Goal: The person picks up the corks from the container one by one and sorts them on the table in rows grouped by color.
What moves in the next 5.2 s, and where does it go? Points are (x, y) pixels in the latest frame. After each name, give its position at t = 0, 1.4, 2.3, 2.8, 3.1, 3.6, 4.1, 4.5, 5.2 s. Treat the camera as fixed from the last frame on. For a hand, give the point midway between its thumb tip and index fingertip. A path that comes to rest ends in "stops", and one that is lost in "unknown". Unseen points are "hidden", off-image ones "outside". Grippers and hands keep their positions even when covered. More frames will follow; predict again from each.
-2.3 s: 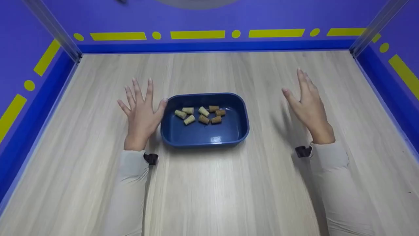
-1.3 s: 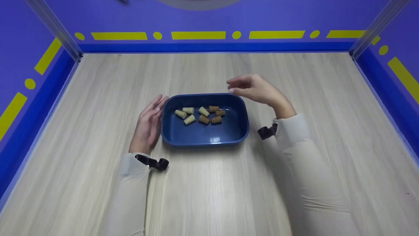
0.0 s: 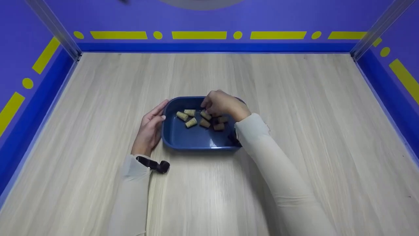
light tan cork: (206, 115) (205, 112) (230, 94) (247, 92) (256, 94) (267, 97) (268, 102) stops
right hand: (208, 112) (207, 114) (232, 96) (249, 95) (258, 97) (269, 98) (270, 103) stops

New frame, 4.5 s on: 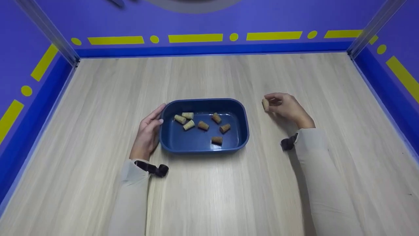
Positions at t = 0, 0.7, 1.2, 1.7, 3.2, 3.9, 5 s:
right hand: (267, 106) (269, 104) (266, 96) (250, 93) (196, 122) (194, 126) (197, 120)

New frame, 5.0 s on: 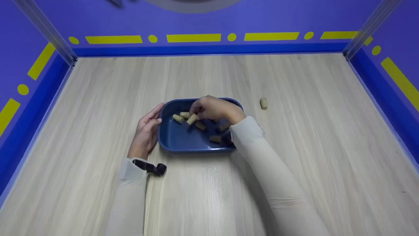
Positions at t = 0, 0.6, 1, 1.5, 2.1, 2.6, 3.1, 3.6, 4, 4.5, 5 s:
light tan cork: (192, 119) (204, 112) (218, 106) (233, 100) (250, 96) (262, 97) (270, 100) stops
right hand: (196, 119) (206, 115) (217, 111) (233, 103) (252, 99) (264, 98) (273, 100) stops

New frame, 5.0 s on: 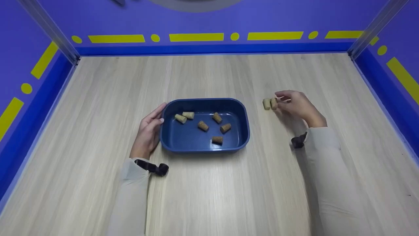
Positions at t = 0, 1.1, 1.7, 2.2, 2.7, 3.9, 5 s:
light tan cork: (189, 115) (189, 115) (189, 115) (189, 115) (189, 115) (195, 124) (196, 118)
right hand: (278, 102) (243, 91) (213, 103) (199, 114) (194, 118) (196, 128) (197, 120)

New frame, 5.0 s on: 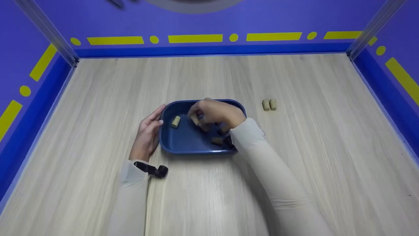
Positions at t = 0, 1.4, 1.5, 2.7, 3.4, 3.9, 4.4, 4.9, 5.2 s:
light tan cork: (195, 119) (231, 99) (233, 98) (273, 95) (282, 102) (281, 104) stops
right hand: (197, 122) (233, 102) (236, 101) (276, 98) (285, 104) (284, 107) (284, 105) (283, 98) (278, 95)

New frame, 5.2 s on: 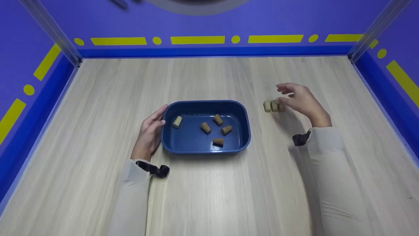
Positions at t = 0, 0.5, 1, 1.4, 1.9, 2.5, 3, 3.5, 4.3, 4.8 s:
light tan cork: (177, 122) (177, 122) (177, 122) (177, 122) (177, 122) (177, 122) (175, 124) (177, 124) (182, 122) (186, 119)
right hand: (279, 96) (258, 91) (226, 96) (204, 106) (189, 114) (182, 122) (180, 129) (180, 130) (183, 126) (187, 122)

